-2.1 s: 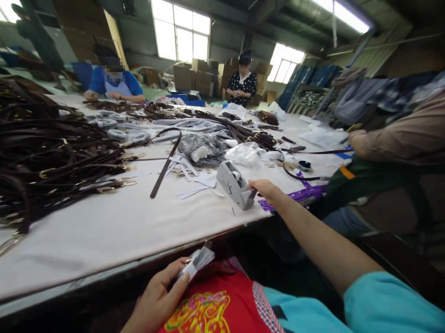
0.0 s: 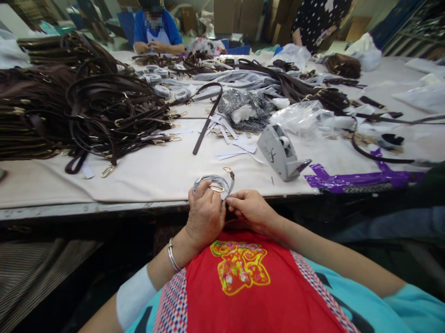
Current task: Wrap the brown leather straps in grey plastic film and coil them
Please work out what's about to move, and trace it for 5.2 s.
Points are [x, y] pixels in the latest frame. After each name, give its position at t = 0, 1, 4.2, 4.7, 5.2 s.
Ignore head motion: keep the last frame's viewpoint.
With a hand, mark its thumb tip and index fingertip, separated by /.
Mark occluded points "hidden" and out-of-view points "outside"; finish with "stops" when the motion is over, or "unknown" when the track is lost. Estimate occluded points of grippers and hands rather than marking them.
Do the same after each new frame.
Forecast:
coiled brown strap in grey film: [213, 185] [233, 192] hidden hidden hidden
brown strap in grey film with metal clasp: hidden hidden hidden [287, 225] [270, 209]
left hand: [224, 202]/[223, 199] [230, 195]/[234, 199] unknown

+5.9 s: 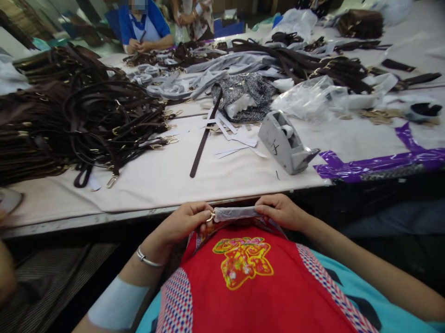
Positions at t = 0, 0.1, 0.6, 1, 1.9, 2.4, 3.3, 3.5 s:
brown strap in grey film with metal clasp: [234, 214] [236, 210] [238, 208] [240, 210] [241, 206] [241, 209] [236, 205] [239, 208]
left hand: [215, 212]/[213, 219] [218, 211]/[217, 213] [221, 205]/[216, 209] [225, 206]/[219, 208] [221, 201]/[226, 202] [229, 212]/[236, 212] [233, 215]/[240, 217] [235, 218]/[240, 220]
right hand: [256, 209]/[258, 216] [257, 207]/[259, 214] [256, 206]/[259, 214] [257, 208]/[258, 217] [257, 225]/[248, 212] [249, 214]/[246, 215] [245, 218]/[239, 216] [246, 215]/[241, 216]

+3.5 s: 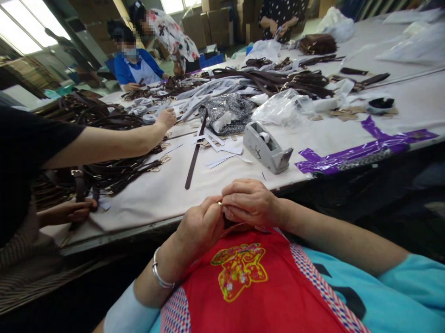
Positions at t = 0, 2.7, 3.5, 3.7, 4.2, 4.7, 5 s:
brown strap in grey film with metal clasp: [222, 205] [237, 149] [227, 221] [228, 220] [232, 224] [237, 218] [231, 212]
left hand: [221, 216]/[225, 216] [218, 182]/[221, 194] [213, 232]/[213, 231] [219, 225]/[216, 229] [216, 235]/[210, 239] [242, 223]/[240, 236] [222, 220]/[223, 239]
right hand: [226, 209]/[223, 211] [322, 202]/[319, 194] [237, 217]/[232, 209] [237, 217]/[232, 210] [245, 218]/[239, 213] [241, 215]/[244, 213] [246, 202]/[238, 200]

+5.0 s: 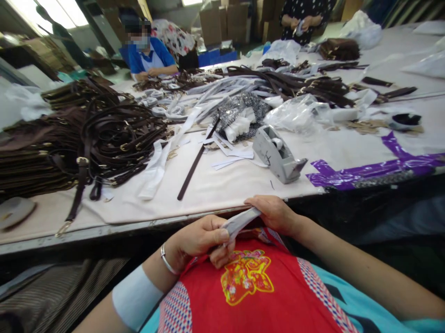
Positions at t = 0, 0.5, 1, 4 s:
brown strap in grey film with metal clasp: [240, 222] [210, 208] [239, 218] [190, 200]
left hand: [233, 233]/[231, 252] [188, 178]/[196, 176] [235, 232]/[239, 227] [174, 190]/[190, 210]

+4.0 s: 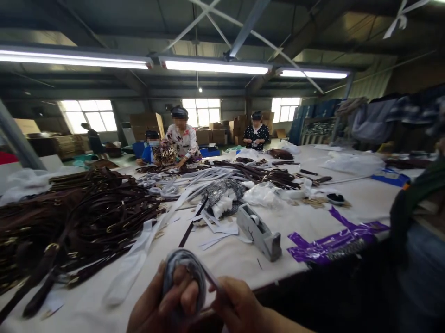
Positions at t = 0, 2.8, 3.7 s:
brown strap in grey film with metal clasp: [185, 280] [215, 329] outside
left hand: [178, 265]/[187, 286] [208, 312]/outside outside
right hand: [214, 313]/[210, 298] [222, 324]/[227, 319] outside/[229, 308]

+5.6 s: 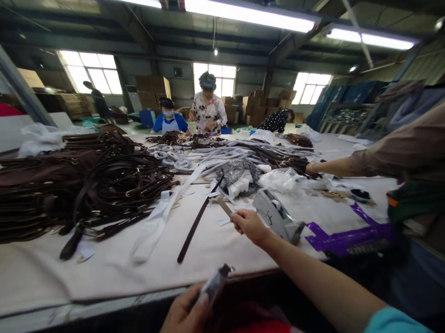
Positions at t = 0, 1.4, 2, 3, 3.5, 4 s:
brown strap in grey film with metal clasp: hidden [213, 279] [216, 282] [217, 258] [227, 267] [240, 310]
small white paper strip: [224, 205] [238, 235] [238, 232] [236, 263] [241, 276] [247, 314]
right hand: [232, 214]/[231, 223] [247, 235]/[249, 239] [247, 235]/[248, 239] [240, 261]/[244, 272] [244, 293]/[235, 271] [249, 305]/[247, 309]

